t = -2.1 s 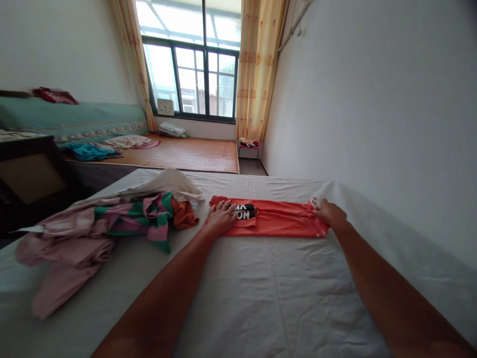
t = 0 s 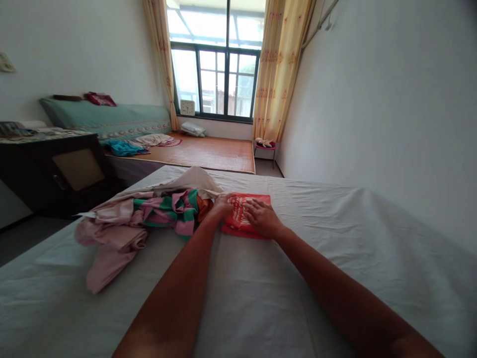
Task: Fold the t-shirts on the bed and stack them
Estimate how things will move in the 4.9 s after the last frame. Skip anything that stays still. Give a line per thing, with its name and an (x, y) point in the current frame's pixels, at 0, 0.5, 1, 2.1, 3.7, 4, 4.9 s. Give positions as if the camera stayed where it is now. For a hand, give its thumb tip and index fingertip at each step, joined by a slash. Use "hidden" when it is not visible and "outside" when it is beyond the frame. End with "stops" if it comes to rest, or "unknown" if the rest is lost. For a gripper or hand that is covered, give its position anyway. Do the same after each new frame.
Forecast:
red t-shirt with white lettering: (247, 215) (256, 216) (260, 213) hidden (447, 231) stops
white t-shirt with panda print: (190, 180) (190, 180) (190, 180) (190, 180) hidden (279, 215) (265, 202)
left hand: (234, 206)/(238, 196) (246, 210)/(246, 203) (244, 203)/(246, 200) (248, 212)/(248, 206) (296, 231)/(306, 228) (260, 220)/(258, 207) (268, 162)/(268, 162)
right hand: (247, 213)/(244, 205) (263, 210)/(264, 201) unknown

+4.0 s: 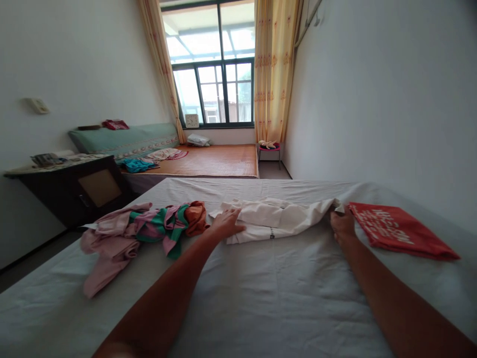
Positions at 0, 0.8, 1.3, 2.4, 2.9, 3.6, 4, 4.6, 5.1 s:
white t-shirt with panda print: (274, 218) (258, 205) (272, 220) (275, 171) (278, 220) (280, 235) (279, 221) (277, 223) (274, 224)
left hand: (244, 224)/(243, 211) (219, 172)/(223, 171) (237, 235)/(233, 226) (216, 139)/(221, 138) (206, 233)/(209, 235) (240, 233)/(236, 232) (225, 205)/(222, 196) (218, 225)/(226, 218) (221, 195)/(221, 195)
right hand: (330, 209)/(331, 205) (315, 223)/(313, 214) (329, 206)/(326, 205) (352, 132)/(348, 134) (358, 235)/(352, 231) (364, 262)/(367, 259) (347, 224)/(344, 221) (345, 232)/(340, 227) (314, 198)/(317, 199)

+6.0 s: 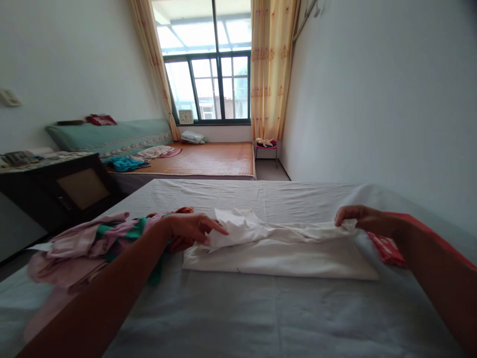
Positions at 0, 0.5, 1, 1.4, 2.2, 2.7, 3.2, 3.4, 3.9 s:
white t-shirt with panda print: (279, 246) (279, 244) (273, 231) (272, 231) (279, 240) (289, 271) (277, 254) (279, 255) (273, 257)
left hand: (210, 240)/(224, 231) (231, 211)/(236, 201) (224, 187)/(224, 175) (253, 236)/(253, 223) (192, 266)/(207, 257) (199, 297)/(201, 296) (230, 237)/(234, 230) (224, 228)/(230, 227) (211, 234)/(224, 229)
right hand: (350, 225)/(341, 222) (342, 213)/(337, 215) (312, 187)/(311, 182) (288, 225)/(285, 215) (366, 272)/(340, 262) (395, 304)/(372, 287) (305, 224)/(301, 214) (297, 211)/(296, 202) (245, 224)/(245, 221)

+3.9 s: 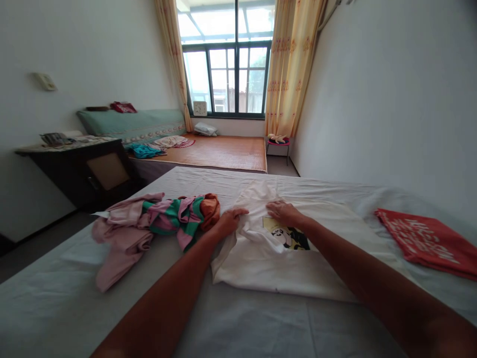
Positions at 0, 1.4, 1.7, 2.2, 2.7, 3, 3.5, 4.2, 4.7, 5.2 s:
white t-shirt with panda print: (297, 244) (314, 244) (315, 246) (314, 246) (307, 246) (302, 248) (306, 251) (308, 250) (313, 247) (303, 243)
left hand: (238, 218)/(249, 214) (300, 284)/(306, 260) (294, 292)/(302, 268) (256, 250)/(250, 230) (248, 222)/(247, 211) (246, 220)/(243, 210) (249, 217)/(248, 215) (250, 229)/(257, 230) (268, 239)/(267, 227) (267, 239)/(265, 226)
right hand: (269, 212)/(267, 209) (373, 261)/(386, 264) (405, 266)/(398, 255) (399, 316)/(371, 284) (305, 236)/(302, 228) (285, 227)/(284, 215) (288, 227)/(286, 224) (287, 239)/(271, 235) (269, 265)/(264, 239) (352, 259)/(347, 240)

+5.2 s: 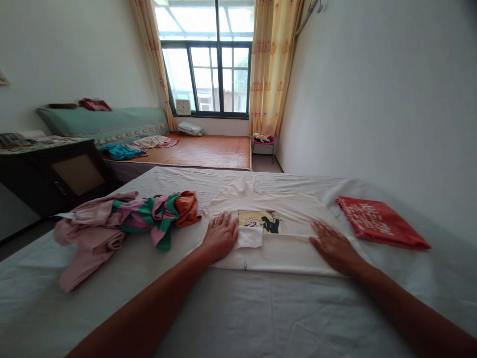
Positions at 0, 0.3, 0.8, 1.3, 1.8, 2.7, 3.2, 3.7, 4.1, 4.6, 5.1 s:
white t-shirt with panda print: (271, 231) (272, 227) (274, 229) (274, 234) (277, 233) (271, 241) (271, 242) (272, 243) (278, 242) stops
left hand: (238, 230)/(239, 219) (238, 230)/(239, 219) (238, 225)/(238, 220) (229, 187)/(226, 184) (232, 180)/(232, 181) (224, 218)/(226, 220) (215, 211)/(215, 199) (230, 223)/(235, 213) (239, 234)/(242, 221) stops
right hand: (313, 241)/(311, 225) (315, 234)/(312, 221) (300, 203)/(298, 197) (309, 195)/(308, 194) (323, 194)/(322, 192) (274, 217)/(270, 211) (256, 217)/(253, 216) (246, 223)/(241, 213) (251, 227)/(251, 218) (337, 232)/(334, 228) (335, 231)/(341, 236)

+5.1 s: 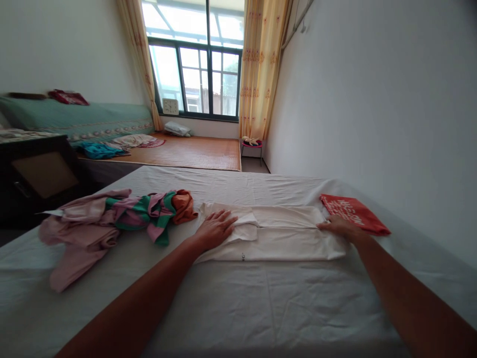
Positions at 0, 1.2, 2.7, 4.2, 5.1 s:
white t-shirt with panda print: (268, 233) (243, 235) (211, 235) (356, 212) (347, 211)
left hand: (234, 228)/(237, 218) (220, 216)/(226, 217) (214, 223)/(218, 213) (217, 218)/(219, 212) (187, 201)/(185, 203)
right hand: (318, 222)/(323, 227) (285, 231)/(286, 228) (231, 224)/(229, 218) (348, 202)/(346, 195) (239, 228)/(230, 219)

